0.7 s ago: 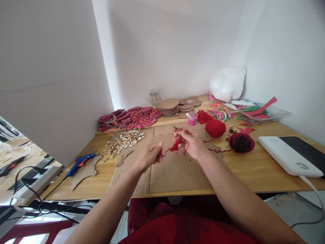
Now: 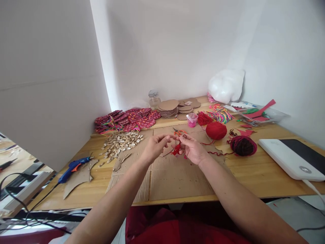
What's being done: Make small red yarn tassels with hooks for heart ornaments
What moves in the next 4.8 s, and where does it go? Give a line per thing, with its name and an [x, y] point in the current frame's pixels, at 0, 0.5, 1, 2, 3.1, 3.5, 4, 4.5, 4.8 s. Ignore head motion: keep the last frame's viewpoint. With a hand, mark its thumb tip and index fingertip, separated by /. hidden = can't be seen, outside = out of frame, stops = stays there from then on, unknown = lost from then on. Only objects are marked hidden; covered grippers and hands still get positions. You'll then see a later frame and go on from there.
red yarn tassel with hook: [177, 148] [176, 150] [173, 152] [167, 145] [173, 154] [171, 147] [172, 150] [170, 146] [170, 145]
left hand: [171, 135]/[173, 137] [177, 144]/[179, 142] [173, 142]/[175, 143] [165, 136]/[165, 138] [171, 143]/[170, 145] [165, 136]/[162, 140] [171, 141]/[169, 144] [168, 138]/[165, 143] [161, 134]/[159, 138]
right hand: [179, 137]/[179, 138] [176, 139]/[176, 139] [170, 142]/[169, 141] [176, 147]/[173, 141] [171, 148]/[168, 151] [174, 152]/[173, 155] [173, 145]/[169, 142] [174, 151]/[172, 154] [177, 150]/[174, 154]

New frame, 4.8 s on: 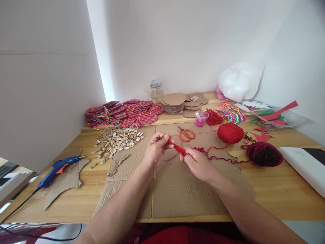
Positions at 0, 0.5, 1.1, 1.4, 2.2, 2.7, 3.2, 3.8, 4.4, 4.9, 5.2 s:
red yarn tassel with hook: [179, 149] [183, 151] [170, 145] [183, 160] [177, 148] [184, 158] [176, 145] [183, 154] [177, 154] stops
left hand: [170, 136]/[166, 140] [183, 147]/[181, 151] [166, 134]/[164, 138] [183, 149]/[181, 151] [169, 136]/[165, 140] [183, 148]/[181, 151] [167, 135]/[167, 137] [179, 144]/[179, 146] [177, 143]/[176, 144] [172, 137]/[172, 139] [169, 135]/[168, 139]
right hand: [186, 155]/[182, 160] [181, 153]/[177, 154] [190, 151]/[186, 153] [182, 153]/[177, 155] [186, 156]/[188, 164] [183, 153]/[179, 158] [186, 157]/[190, 164] [182, 155]/[183, 163] [184, 147]/[178, 154] [177, 154]/[179, 167] [177, 155]/[178, 163]

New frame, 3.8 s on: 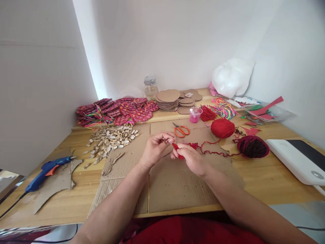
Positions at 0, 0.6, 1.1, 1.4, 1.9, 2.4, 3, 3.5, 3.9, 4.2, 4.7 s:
red yarn tassel with hook: [177, 150] [172, 150] [171, 146] [171, 148] [174, 159] [173, 164] [176, 163] [183, 145] [205, 129] [225, 105] [209, 109]
left hand: [173, 139]/[173, 142] [171, 139]/[171, 140] [166, 133]/[166, 135] [163, 131]/[162, 135] [176, 138]/[180, 139] [183, 146]/[181, 150] [178, 138]/[179, 141] [180, 145]/[182, 152] [178, 145]/[176, 153] [170, 139]/[173, 144] [168, 138]/[171, 142]
right hand: [177, 150]/[178, 158] [178, 143]/[173, 149] [172, 150]/[173, 162] [171, 151]/[173, 159] [175, 145]/[173, 147] [182, 138]/[182, 140] [175, 146]/[177, 152] [187, 136]/[186, 139] [212, 107]/[213, 111] [220, 86]/[223, 92] [201, 98]/[203, 99]

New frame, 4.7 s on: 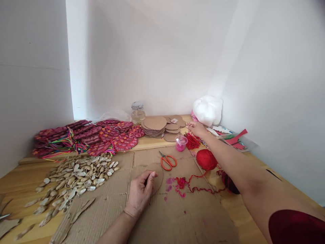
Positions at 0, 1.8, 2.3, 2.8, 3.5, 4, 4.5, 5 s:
left hand: [154, 174]/[157, 177] [154, 172]/[156, 176] [153, 172]/[156, 175] [154, 171]/[156, 175] [154, 171]/[156, 175] [154, 170]/[157, 176] [150, 169]/[155, 172] [150, 170]/[155, 172]

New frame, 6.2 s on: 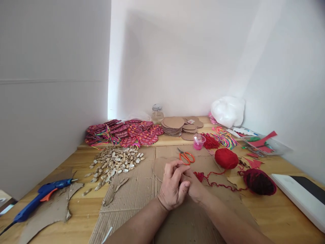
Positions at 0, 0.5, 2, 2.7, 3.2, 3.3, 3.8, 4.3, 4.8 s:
left hand: [187, 182]/[189, 167] [177, 168]/[178, 157] [175, 166]/[180, 162] stops
right hand: [173, 172]/[167, 168] [177, 132]/[181, 117] [162, 125]/[167, 117] [162, 128]/[167, 117] [163, 129]/[168, 118] [163, 128]/[168, 118] [165, 128]/[170, 117] [167, 122]/[171, 113] [164, 129]/[169, 118]

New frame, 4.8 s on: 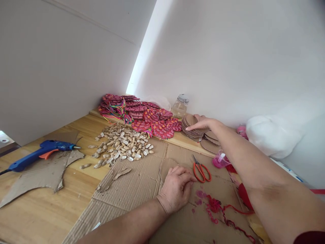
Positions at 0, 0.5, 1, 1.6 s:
small bunch of brown cardboard cutouts: [194, 123] [203, 113] [195, 120] [194, 120]
right hand: [186, 129]/[193, 116] [192, 117]/[200, 107] [184, 122]/[194, 114] [185, 124]/[192, 115]

